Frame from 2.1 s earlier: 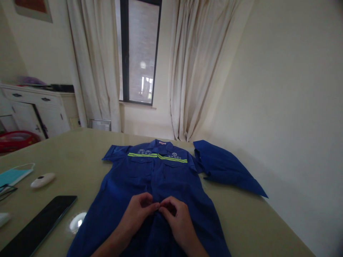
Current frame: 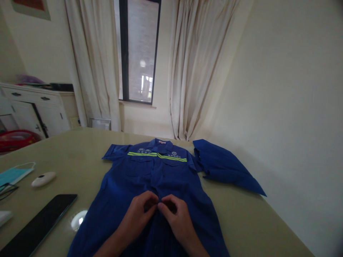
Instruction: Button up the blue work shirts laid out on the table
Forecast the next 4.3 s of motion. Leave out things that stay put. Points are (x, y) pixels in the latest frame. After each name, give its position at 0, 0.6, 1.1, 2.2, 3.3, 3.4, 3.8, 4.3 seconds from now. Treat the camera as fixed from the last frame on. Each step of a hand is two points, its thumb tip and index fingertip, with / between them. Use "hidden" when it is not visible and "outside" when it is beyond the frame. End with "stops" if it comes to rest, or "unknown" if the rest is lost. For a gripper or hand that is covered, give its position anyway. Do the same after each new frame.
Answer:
left hand: (158, 205)/(160, 206) (158, 203)/(161, 204) (159, 208)/(161, 209) (157, 207)/(158, 209) (158, 203)/(155, 199) (158, 202)/(155, 199) (158, 206)/(158, 198) (157, 202)/(160, 207)
right hand: (159, 204)/(159, 205) (164, 201)/(164, 200) (162, 202)/(165, 197) (163, 201)/(159, 203) (164, 207)/(161, 208) (163, 207)/(160, 208) (163, 206)/(161, 205) (163, 206)/(162, 207)

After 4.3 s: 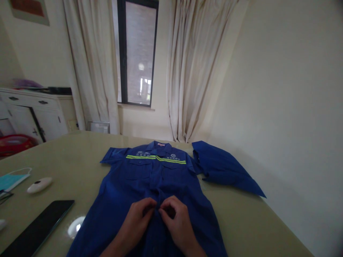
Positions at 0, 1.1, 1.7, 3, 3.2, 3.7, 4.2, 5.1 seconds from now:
blue work shirt with yellow reflective stripe: (154, 189) (154, 191) (153, 199) (159, 194) stops
left hand: (155, 206)/(159, 211) (156, 203)/(161, 206) (140, 237)/(149, 216) (157, 200)/(160, 202) (157, 199)/(161, 202) (155, 204)/(162, 207) (156, 202)/(161, 204) (159, 197)/(160, 195)
right hand: (162, 210)/(161, 211) (162, 202)/(160, 208) (154, 231)/(159, 223) (167, 202)/(163, 203) (166, 199)/(165, 202) (165, 203)/(163, 204) (162, 199)/(161, 204) (162, 203)/(160, 205)

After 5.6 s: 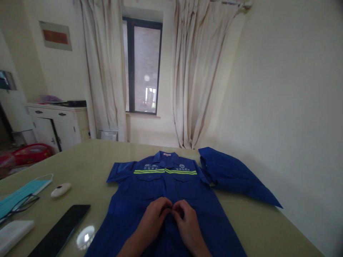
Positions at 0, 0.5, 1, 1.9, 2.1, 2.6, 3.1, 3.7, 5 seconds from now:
blue work shirt with yellow reflective stripe: (168, 203) (167, 201) (167, 205) (163, 209) (167, 207) (168, 209) stops
left hand: (168, 209)/(173, 210) (167, 210)/(171, 213) (166, 208)/(168, 211) (154, 214)/(160, 210) (163, 202)/(164, 197) (163, 197)/(165, 195) (162, 196)/(165, 196) (161, 197)/(167, 197) (165, 193)/(166, 197)
right hand: (174, 211)/(172, 212) (172, 208)/(173, 211) (172, 212)/(169, 209) (168, 202)/(167, 198) (174, 200)/(170, 198) (172, 198)/(169, 194) (169, 196)/(167, 196) (170, 195)/(168, 193) (168, 196)/(166, 198)

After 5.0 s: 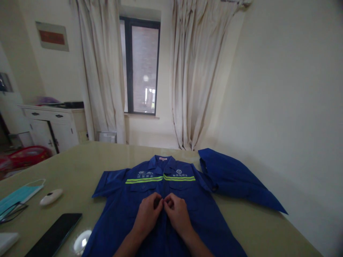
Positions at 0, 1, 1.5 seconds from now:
blue work shirt with yellow reflective stripe: (163, 218) (164, 219) (163, 226)

